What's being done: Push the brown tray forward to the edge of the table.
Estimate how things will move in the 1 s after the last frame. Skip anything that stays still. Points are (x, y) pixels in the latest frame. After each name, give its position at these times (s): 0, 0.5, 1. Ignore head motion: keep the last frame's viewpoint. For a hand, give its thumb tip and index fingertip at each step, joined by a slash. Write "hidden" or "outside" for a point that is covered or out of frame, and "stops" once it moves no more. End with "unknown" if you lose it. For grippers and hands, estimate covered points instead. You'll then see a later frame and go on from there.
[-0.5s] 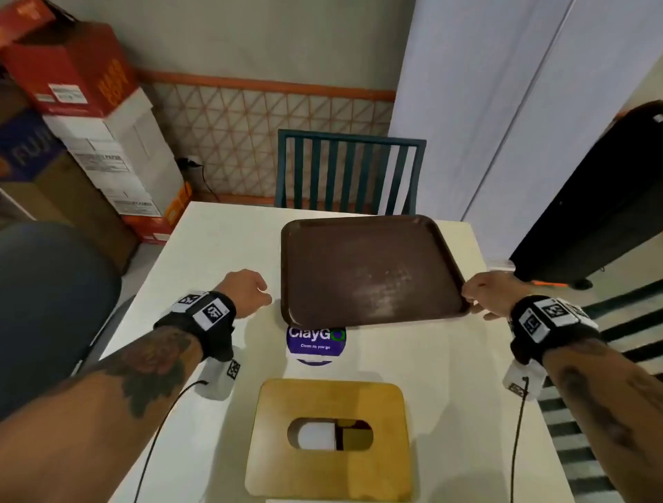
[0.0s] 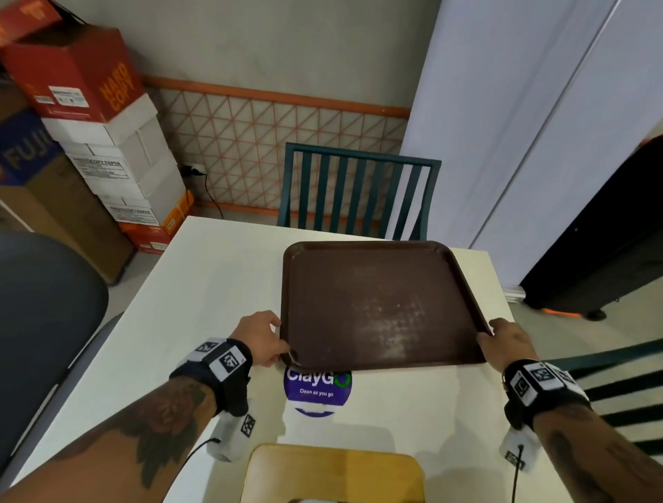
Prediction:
left hand: (289, 349)/(283, 329) (277, 334)/(279, 320) (267, 333)/(272, 315)
right hand: (482, 337)/(491, 330) (486, 360)/(486, 355) (469, 363)/(472, 349)

